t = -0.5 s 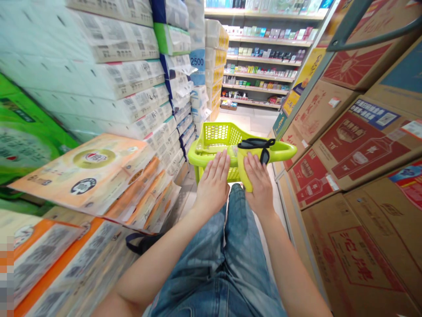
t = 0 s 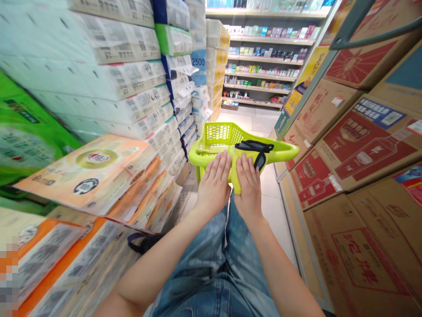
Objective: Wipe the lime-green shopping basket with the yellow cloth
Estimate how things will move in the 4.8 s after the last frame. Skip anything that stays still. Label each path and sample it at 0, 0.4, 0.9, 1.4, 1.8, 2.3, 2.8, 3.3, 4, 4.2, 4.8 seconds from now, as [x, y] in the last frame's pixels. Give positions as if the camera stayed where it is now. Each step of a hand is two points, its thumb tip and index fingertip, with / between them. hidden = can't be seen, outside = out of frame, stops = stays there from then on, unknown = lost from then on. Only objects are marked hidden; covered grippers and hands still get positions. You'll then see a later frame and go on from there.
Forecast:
yellow cloth with black trim: [246, 161] [283, 158] [256, 158] [242, 160] [285, 157] [253, 160] [247, 160] [281, 158] [283, 159] [244, 162] [254, 161]
right hand: [243, 184]/[240, 157] [275, 175]/[281, 151] [256, 181]/[251, 155] [241, 184]/[236, 156] [277, 175]/[284, 152] [250, 183]/[247, 160] [242, 181]/[242, 157] [268, 175]/[277, 153] [270, 175]/[279, 153] [242, 184]/[239, 159] [249, 182]/[250, 157]

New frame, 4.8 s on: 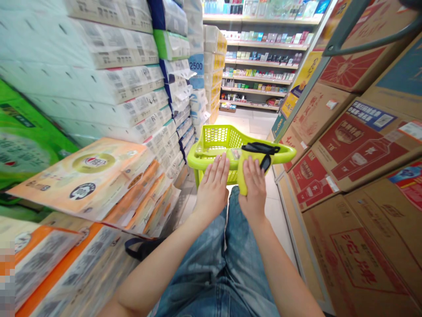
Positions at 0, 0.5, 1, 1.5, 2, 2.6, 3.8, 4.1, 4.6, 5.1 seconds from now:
yellow cloth with black trim: [253, 163] [274, 161] [282, 161] [271, 162] [248, 164] [244, 163] [243, 163] [281, 160] [274, 161] [257, 163]
right hand: [248, 185]/[249, 160] [263, 180]/[269, 155] [272, 181]/[277, 156] [265, 182]/[267, 158] [246, 186]/[241, 163] [240, 187]/[233, 162] [240, 187]/[234, 161] [270, 181]/[276, 155] [267, 181]/[269, 157] [254, 185]/[252, 160]

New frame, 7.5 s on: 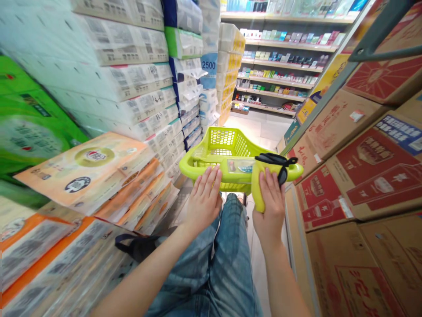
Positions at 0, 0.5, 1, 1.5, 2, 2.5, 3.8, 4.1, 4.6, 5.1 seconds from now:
yellow cloth with black trim: [267, 177] [250, 179] [239, 181] [243, 178] [264, 177] [278, 179] [272, 178] [239, 177] [238, 176] [250, 178]
lime-green wheeled shopping basket: [232, 161] [230, 165] [230, 169] [229, 166] stops
right hand: [261, 200]/[259, 173] [248, 203]/[242, 177] [236, 207]/[229, 180] [238, 200]/[235, 172] [253, 199]/[256, 170] [265, 199]/[272, 171] [259, 198]/[263, 169] [238, 200]/[231, 173] [232, 200]/[230, 170] [240, 199]/[243, 170]

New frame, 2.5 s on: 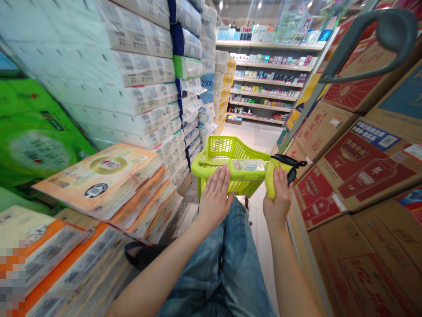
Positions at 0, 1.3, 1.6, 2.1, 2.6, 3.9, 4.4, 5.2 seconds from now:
yellow cloth with black trim: [278, 173] [273, 173] [246, 174] [245, 173] [256, 174] [242, 176] [272, 172] [242, 175]
right hand: [269, 193]/[273, 167] [264, 192]/[266, 166] [247, 194]/[239, 170] [242, 194]/[238, 168] [248, 194]/[249, 168] [241, 197]/[238, 172] [262, 193]/[266, 167] [239, 196]/[235, 170]

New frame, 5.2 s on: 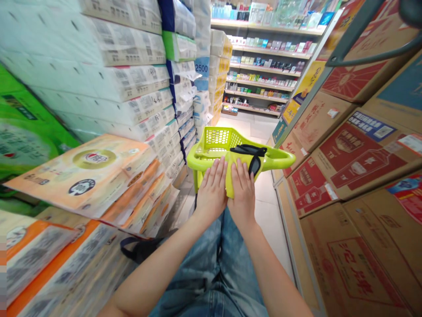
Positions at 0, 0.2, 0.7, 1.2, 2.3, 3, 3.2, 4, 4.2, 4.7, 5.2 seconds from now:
yellow cloth with black trim: [241, 167] [267, 164] [248, 164] [243, 164] [269, 163] [258, 163] [249, 163] [274, 165] [271, 165] [280, 164] [267, 166]
right hand: [238, 189]/[234, 163] [262, 188]/[262, 160] [247, 188]/[241, 161] [239, 188]/[236, 160] [256, 182]/[264, 159] [252, 185]/[249, 158] [244, 187]/[234, 163] [266, 187]/[268, 159] [259, 187]/[264, 159] [269, 186]/[275, 160] [261, 188]/[262, 163]

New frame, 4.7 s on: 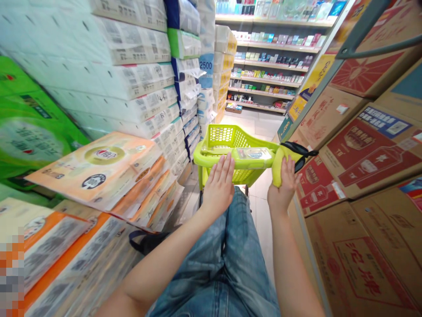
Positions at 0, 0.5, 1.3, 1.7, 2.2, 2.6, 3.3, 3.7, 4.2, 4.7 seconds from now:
yellow cloth with black trim: [286, 161] [273, 163] [284, 160] [286, 161] [265, 163] [260, 167] [275, 169] [255, 170] [281, 173] [257, 167]
lime-green wheeled shopping basket: [236, 156] [236, 156] [236, 156] [237, 155] [228, 153] stops
left hand: [230, 184]/[233, 159] [229, 183]/[232, 159] [229, 184]/[233, 159] [226, 181]/[232, 160] [218, 173]/[214, 150] [242, 176]/[247, 150] [230, 171]/[241, 151] stops
right hand: [274, 183]/[281, 157] [266, 185]/[267, 160] [276, 182]/[279, 157] [291, 176]/[281, 154] [270, 182]/[259, 159] [259, 184]/[252, 160] [277, 189]/[274, 162] [254, 196]/[245, 167] [278, 186]/[282, 164] [255, 190]/[244, 163]

